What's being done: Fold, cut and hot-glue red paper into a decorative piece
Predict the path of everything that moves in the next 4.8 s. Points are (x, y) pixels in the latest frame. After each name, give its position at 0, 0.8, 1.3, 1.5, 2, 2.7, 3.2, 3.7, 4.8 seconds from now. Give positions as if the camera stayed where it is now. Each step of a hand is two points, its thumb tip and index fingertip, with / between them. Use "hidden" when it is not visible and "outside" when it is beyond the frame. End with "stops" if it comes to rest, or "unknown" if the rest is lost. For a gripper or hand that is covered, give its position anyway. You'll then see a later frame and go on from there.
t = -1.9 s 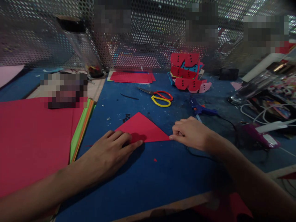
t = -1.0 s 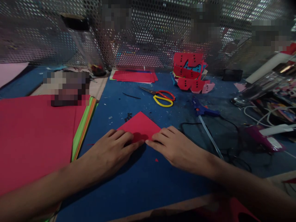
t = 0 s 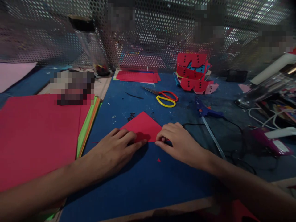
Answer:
left hand: (134, 148)/(145, 142) (134, 147)/(146, 141) (133, 147)/(146, 141) (133, 147)/(147, 141) (133, 146)/(148, 141) (133, 147)/(146, 141) (135, 145)/(147, 141) (143, 139)/(146, 142) (139, 138)/(140, 141)
right hand: (157, 142)/(159, 142) (161, 139)/(160, 141) (164, 139)/(163, 141) (166, 139)/(166, 141) (173, 138)/(173, 140) (182, 137)/(182, 140) (164, 138)/(164, 138) (159, 140)/(159, 142) (160, 140)/(160, 142)

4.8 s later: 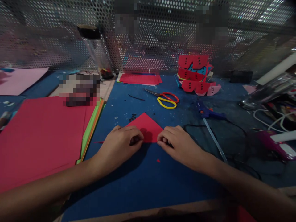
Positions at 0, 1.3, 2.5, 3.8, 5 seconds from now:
left hand: (140, 138)/(141, 142) (124, 140)/(124, 143) (110, 140)/(109, 141) (123, 142)/(124, 142) (124, 143)/(126, 142)

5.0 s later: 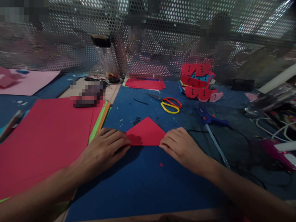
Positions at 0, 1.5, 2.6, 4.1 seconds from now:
left hand: (128, 145)/(130, 145) (130, 144)/(126, 147) (125, 143)/(120, 143) (115, 141)/(113, 141)
right hand: (162, 145)/(162, 146) (160, 145)/(165, 147) (163, 143)/(169, 145) (176, 142)/(172, 144)

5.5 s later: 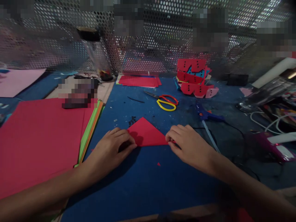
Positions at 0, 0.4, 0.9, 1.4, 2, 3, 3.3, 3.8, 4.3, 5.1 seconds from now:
left hand: (136, 144)/(134, 147) (136, 144)/(132, 146) (134, 143)/(133, 144) (135, 144)/(140, 144) (135, 152)/(144, 148) (140, 156)/(149, 144) stops
right hand: (170, 141)/(169, 143) (156, 144)/(160, 145) (157, 142)/(161, 144) (158, 142)/(160, 144) (161, 142)/(160, 144) (166, 142)/(166, 145) (166, 142)/(166, 145) (171, 141)/(171, 144) (176, 141)/(175, 143) (177, 137)/(176, 138)

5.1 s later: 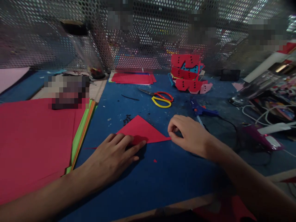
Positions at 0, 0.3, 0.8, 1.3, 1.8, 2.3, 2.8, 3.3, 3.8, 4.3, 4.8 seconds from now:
left hand: (136, 154)/(147, 142) (136, 154)/(146, 143) (142, 141)/(147, 142) (146, 145)/(147, 147) (136, 146)/(140, 150) (133, 148)/(139, 148) (126, 152)/(134, 149) (121, 151)/(131, 149) (113, 154)/(121, 152) (108, 157)/(116, 153) (95, 158)/(105, 155)
right hand: (173, 133)/(172, 134) (157, 141)/(156, 142) stops

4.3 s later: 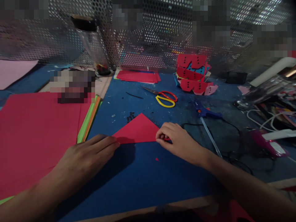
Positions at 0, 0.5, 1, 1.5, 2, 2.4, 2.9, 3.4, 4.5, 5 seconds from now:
left hand: (111, 152)/(119, 149) (99, 153)/(108, 150) (100, 151)/(105, 148) unknown
right hand: (159, 139)/(159, 140) (159, 139)/(159, 140) (157, 140)/(158, 140) (156, 140)/(158, 141) (157, 139)/(159, 141) (157, 136)/(161, 138) (160, 135)/(162, 137) (168, 134)/(165, 137) (158, 138)/(158, 138) (156, 139)/(155, 138)

